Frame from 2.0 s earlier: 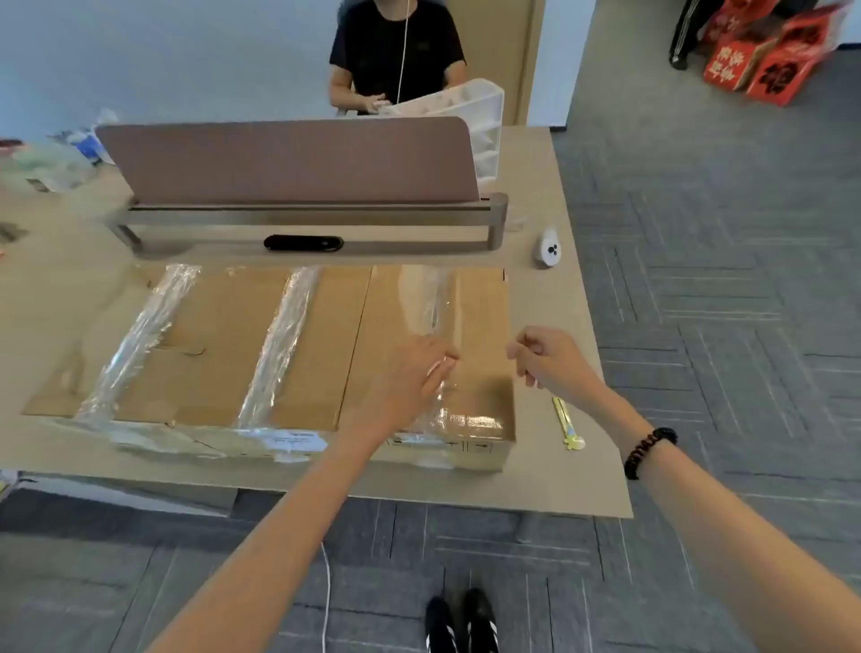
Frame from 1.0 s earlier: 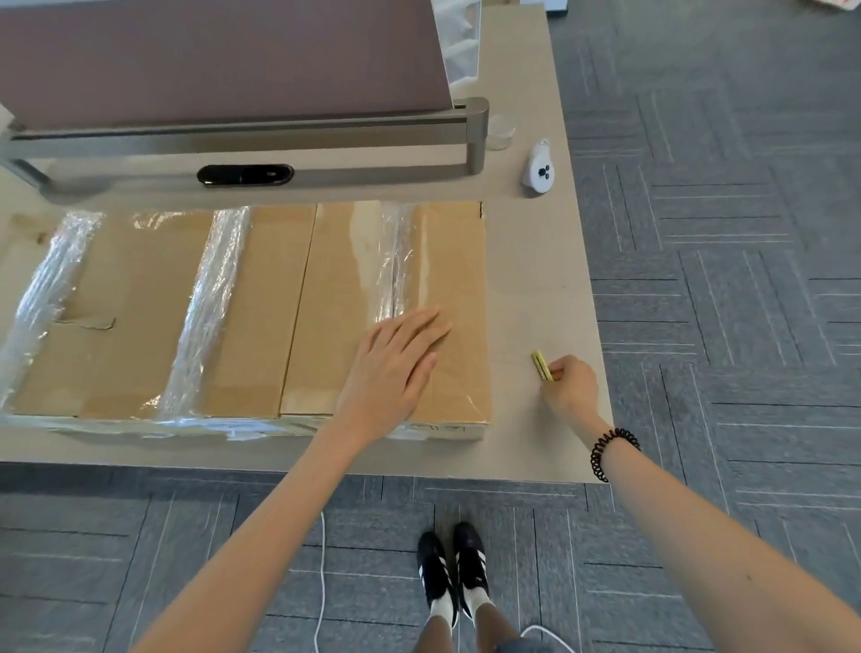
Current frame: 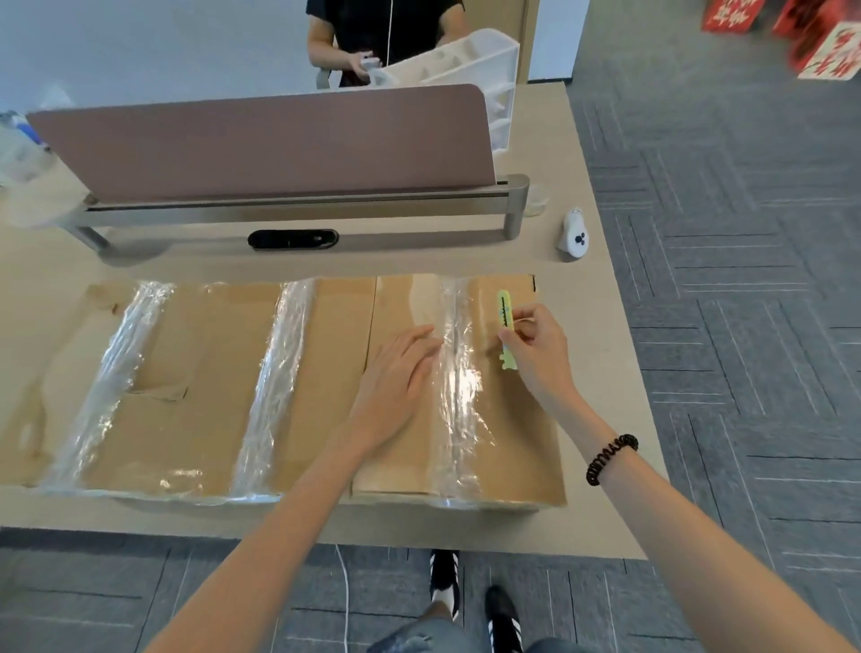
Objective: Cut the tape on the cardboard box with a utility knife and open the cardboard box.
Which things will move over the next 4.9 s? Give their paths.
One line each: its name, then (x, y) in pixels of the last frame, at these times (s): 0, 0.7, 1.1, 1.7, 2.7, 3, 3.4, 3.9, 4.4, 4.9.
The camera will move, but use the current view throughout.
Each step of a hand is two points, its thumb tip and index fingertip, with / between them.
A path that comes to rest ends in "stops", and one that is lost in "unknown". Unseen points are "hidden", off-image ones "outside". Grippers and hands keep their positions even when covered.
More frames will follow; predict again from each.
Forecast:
yellow utility knife: (507, 329) (476, 284) (464, 283) (454, 274) (454, 301) (453, 313) (453, 342) (453, 386) (456, 438) (457, 489)
left hand: (427, 357)/(438, 342) (436, 294)/(435, 270) (437, 293)/(435, 275) (436, 294)/(436, 275) (435, 293)/(437, 276) (431, 292)/(437, 274) (431, 294)/(435, 272) (416, 380)/(428, 343) (423, 452)/(429, 404) (424, 493)/(425, 426)
right hand: (503, 330)/(508, 321) (484, 293)/(475, 280) (470, 290)/(467, 278) (467, 283)/(468, 278) (462, 305)/(463, 298) (462, 316)/(462, 310) (463, 344)/(463, 335) (465, 385)/(464, 374) (464, 429)/(469, 411) (465, 477)/(467, 465)

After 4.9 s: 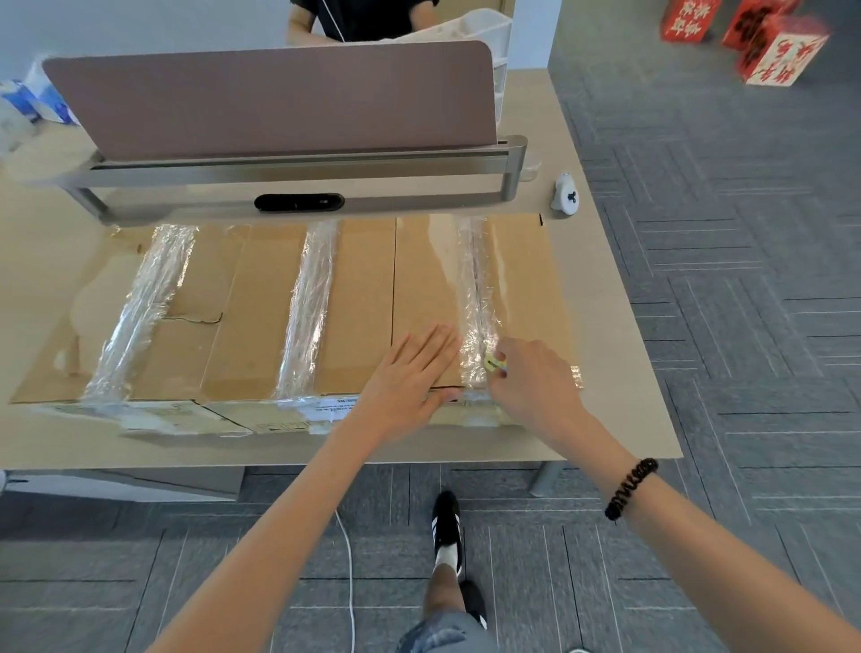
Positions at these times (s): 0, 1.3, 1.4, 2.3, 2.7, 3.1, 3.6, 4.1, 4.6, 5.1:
yellow utility knife: (496, 366) (512, 402) (516, 406) (504, 408) (498, 406) (498, 408) (502, 411) (510, 418) stops
left hand: (460, 386)/(453, 337) (459, 390)/(456, 336) (458, 389)/(455, 332) (445, 385)/(427, 335) (453, 378)/(431, 331) (454, 378)/(432, 335) (453, 375)/(431, 335) (457, 382)/(440, 339) (465, 386)/(452, 330) (466, 385)/(453, 330)
right hand: (500, 362)/(499, 357) (517, 405)/(510, 399) (519, 406)/(512, 401) (509, 416)/(512, 404) (501, 414)/(504, 398) (496, 418)/(505, 405) (504, 426)/(516, 424) (510, 434)/(522, 430) stops

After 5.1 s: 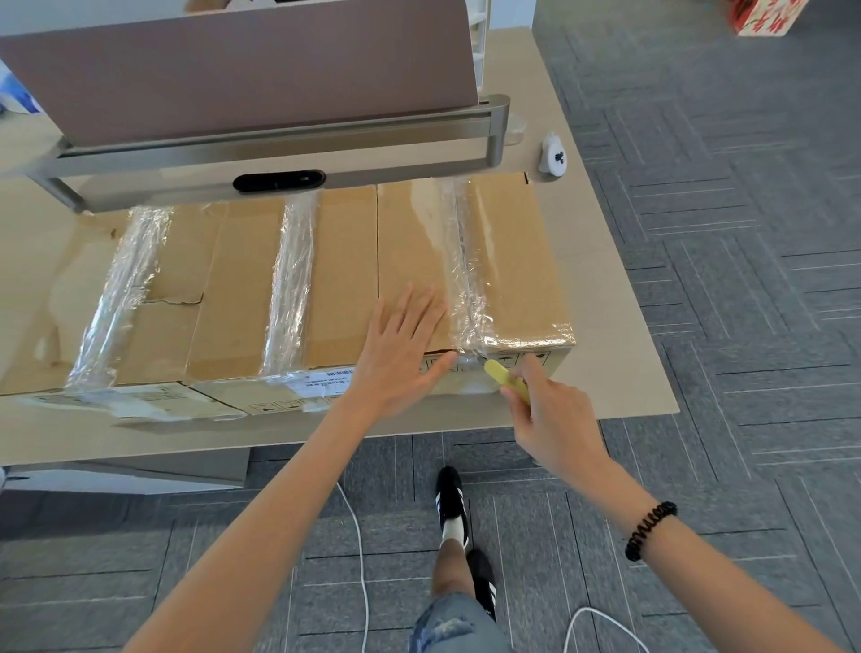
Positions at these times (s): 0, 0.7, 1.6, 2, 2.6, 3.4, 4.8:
yellow utility knife: (506, 377) (514, 365) (531, 328) (502, 258) (483, 156) (458, 160) (480, 163)
left hand: (455, 349)/(440, 295) (453, 351)/(439, 299) (447, 332)/(440, 296) (432, 265)/(435, 264) (431, 181)/(427, 178) stops
right hand: (506, 394)/(517, 386) (525, 382)/(532, 375) (530, 333)/(543, 329) (505, 261)/(516, 259) (485, 153)/(489, 159) (464, 158)/(470, 161) (483, 162)/(488, 163)

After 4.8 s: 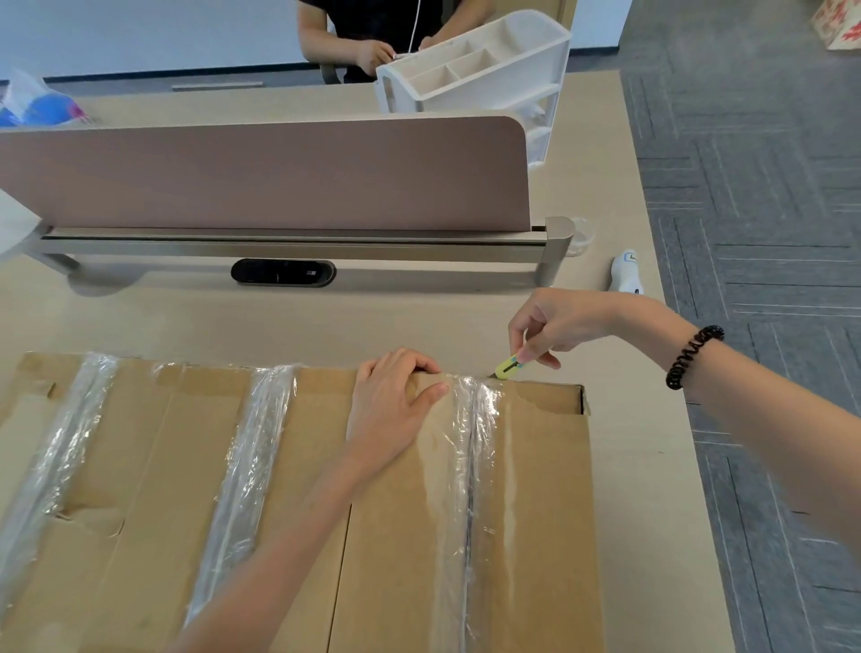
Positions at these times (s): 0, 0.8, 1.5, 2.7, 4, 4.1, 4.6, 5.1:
yellow utility knife: (514, 362) (530, 349) (556, 371) (523, 418) (678, 427) (668, 440) (630, 482) (668, 527)
taped cardboard box: (470, 518) (470, 518) (506, 557) (502, 579) (498, 556) (502, 556) (497, 556) (499, 570)
left hand: (444, 381)/(435, 373) (448, 380)/(439, 374) (479, 395)/(469, 390) (408, 375)/(412, 377) (446, 417)/(431, 380) stops
right hand: (518, 361)/(525, 364) (534, 344)/(536, 354) (558, 366)/(562, 366) (522, 401)/(525, 403) (682, 434)/(668, 419) (674, 448)/(666, 434) (632, 500)/(642, 489) (502, 404)/(528, 374)

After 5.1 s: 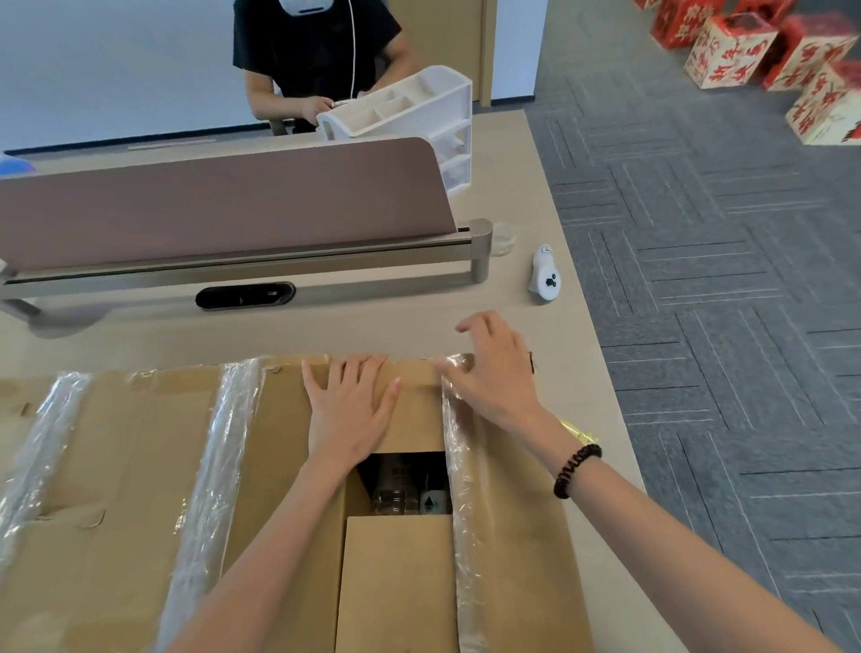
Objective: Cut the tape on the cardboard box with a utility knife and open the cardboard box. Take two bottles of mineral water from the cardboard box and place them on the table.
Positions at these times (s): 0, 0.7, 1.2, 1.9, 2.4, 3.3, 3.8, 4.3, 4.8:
taped cardboard box: (455, 505) (454, 497) (451, 501) (452, 495) (451, 489) (452, 489) (457, 456) stops
left hand: (394, 378)/(382, 360) (392, 378)/(384, 358) (404, 389)/(387, 350) (381, 430)/(388, 365) (358, 317)/(346, 293) (401, 357)/(396, 364) (402, 329)/(398, 336) (402, 340)/(402, 314) (406, 418)/(419, 423)
right hand: (438, 358)/(458, 334) (566, 328)/(539, 332) (587, 373)/(596, 350) (545, 358)/(532, 351) (538, 336)/(532, 319) (470, 357)/(475, 358) (460, 320)/(463, 322) (469, 341)/(456, 315) (478, 440)/(478, 449)

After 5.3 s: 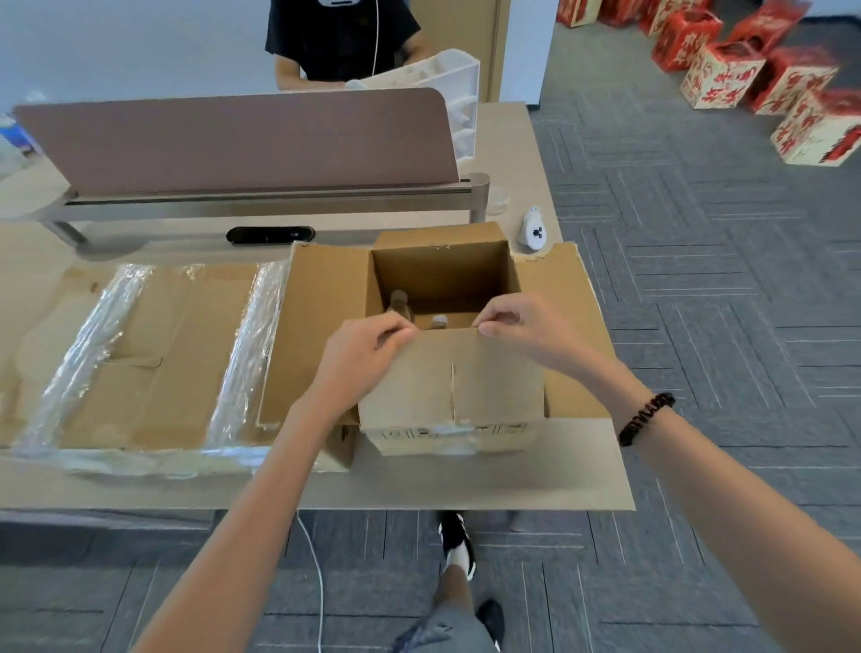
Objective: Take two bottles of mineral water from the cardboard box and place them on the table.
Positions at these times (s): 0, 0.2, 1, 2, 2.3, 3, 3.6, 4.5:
clear water bottle with white cap: (440, 323) (440, 323) (440, 323) (440, 323) (440, 323) (440, 323) (440, 323) (455, 355)
left hand: (410, 329)/(420, 335) (404, 360)/(410, 365) (408, 467)/(420, 439) (417, 432)/(415, 433) (420, 430)/(416, 431) (407, 426)/(422, 410) (375, 360)/(388, 354) (371, 350)/(380, 343)
right hand: (480, 325)/(473, 332) (486, 355)/(488, 364) (480, 448)/(476, 414) (472, 426)/(488, 433) (480, 431)/(494, 427) (474, 421)/(478, 421) (457, 371)/(463, 366) (444, 354)/(463, 347)

